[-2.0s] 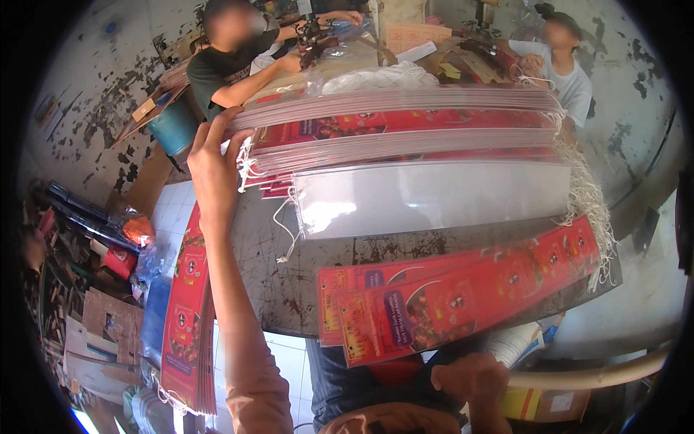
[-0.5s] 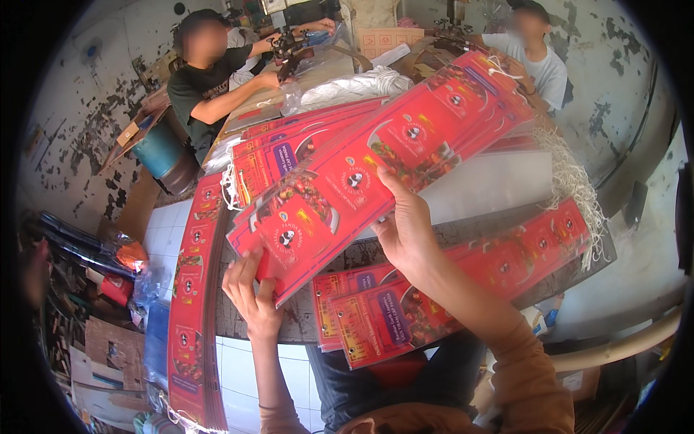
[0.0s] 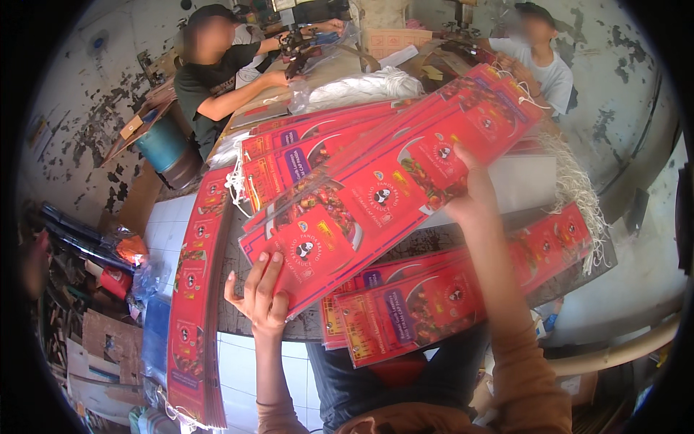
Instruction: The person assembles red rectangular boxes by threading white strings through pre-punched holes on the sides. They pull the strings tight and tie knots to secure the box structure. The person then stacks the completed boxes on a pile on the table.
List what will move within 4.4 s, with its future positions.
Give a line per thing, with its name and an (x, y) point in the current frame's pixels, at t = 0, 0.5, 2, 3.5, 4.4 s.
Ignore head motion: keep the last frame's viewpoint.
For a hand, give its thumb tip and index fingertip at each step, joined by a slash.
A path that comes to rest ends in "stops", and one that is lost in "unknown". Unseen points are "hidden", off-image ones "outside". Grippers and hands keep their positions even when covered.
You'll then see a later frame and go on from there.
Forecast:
bundle of long red printed cards with white backs and strings: (396, 182) (419, 214) (440, 233) (411, 225) (416, 225)
left hand: (284, 280)/(278, 297) (316, 338)/(316, 349) (239, 229)/(281, 222) (298, 225)/(285, 191) (299, 227)/(284, 186)
right hand: (458, 140)/(450, 138) (511, 169)/(492, 162) (523, 228)/(505, 211) (462, 50)/(451, 29) (399, 228)/(401, 167)

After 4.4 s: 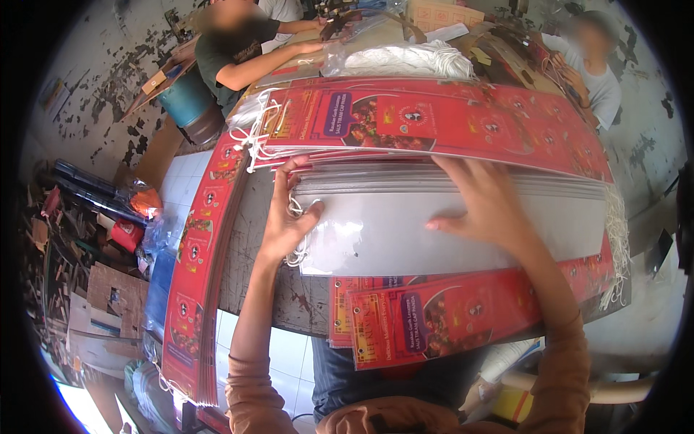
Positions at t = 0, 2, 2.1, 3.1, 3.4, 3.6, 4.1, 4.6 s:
bundle of long red printed cards with white backs and strings: (450, 226) (425, 196) (425, 199) (447, 203) (449, 200) (437, 201) (446, 204) (444, 220)
left hand: (318, 207)/(305, 159) (313, 254)/(284, 230) (325, 266)/(289, 242) (257, 188)/(245, 171) (288, 174)/(293, 157) (312, 188)/(300, 166) (320, 220)/(310, 162) (326, 234)/(320, 186)
right hand: (431, 225)/(444, 156) (463, 200)/(475, 153) (462, 201)/(475, 155) (446, 209)/(463, 162) (458, 201)/(473, 156) (463, 216)/(473, 165) (479, 232)/(474, 175) (540, 221)/(540, 171)

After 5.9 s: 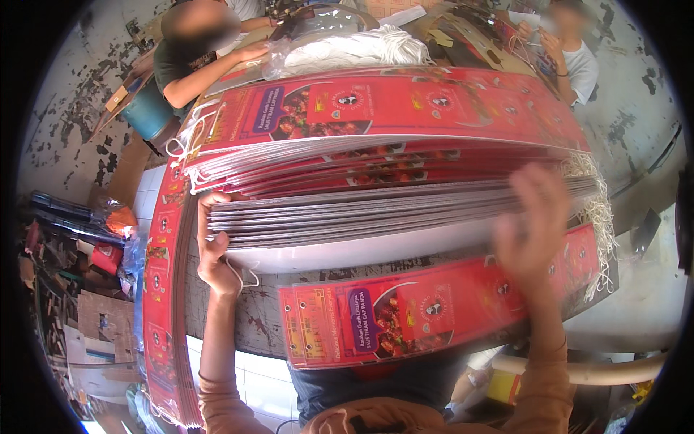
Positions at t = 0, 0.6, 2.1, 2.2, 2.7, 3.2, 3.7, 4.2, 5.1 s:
bundle of long red printed cards with white backs and strings: (407, 225) (405, 228) (409, 240) (409, 240) (409, 245) (408, 249) (408, 255) (392, 218) (402, 211)
left hand: (224, 236)/(224, 195) (226, 238)/(226, 196) (212, 243)/(225, 198) (213, 243)/(225, 197) (212, 240)/(224, 199) (210, 224)/(228, 200) (212, 225)/(229, 200) (202, 213)/(243, 194) (272, 259)/(241, 201)
right hand: (509, 209)/(529, 174) (459, 255)/(466, 221) (463, 255)/(457, 243) (463, 257)/(457, 242) (457, 263)/(458, 248) (449, 265)/(467, 218) (448, 263)/(467, 225) (452, 234)/(469, 187) (535, 232)/(546, 197)

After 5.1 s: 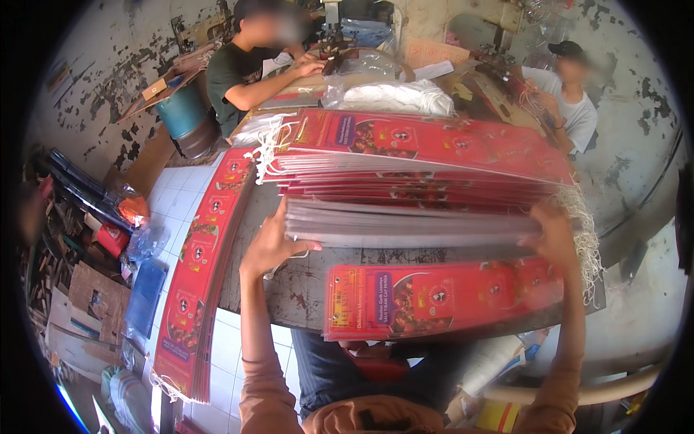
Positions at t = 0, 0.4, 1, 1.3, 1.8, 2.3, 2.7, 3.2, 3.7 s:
bundle of long red printed cards with white backs and strings: (423, 226) (422, 295) (415, 306) (412, 311) stops
left hand: (320, 248)/(302, 197) (279, 286)/(251, 276) (266, 284)/(249, 266) (257, 340)/(235, 337) (440, 353)/(460, 342) (443, 351)/(455, 340) (443, 352)/(456, 343) (421, 379)/(424, 372) (424, 381)/(425, 376)
right hand: (525, 247)/(533, 219) (547, 316)/(552, 310) (520, 340)/(522, 336) (519, 335)/(521, 332) (517, 336)/(518, 331) (534, 324)/(543, 298) (550, 284)/(555, 269) (581, 283)/(579, 278) (590, 267)/(584, 262)

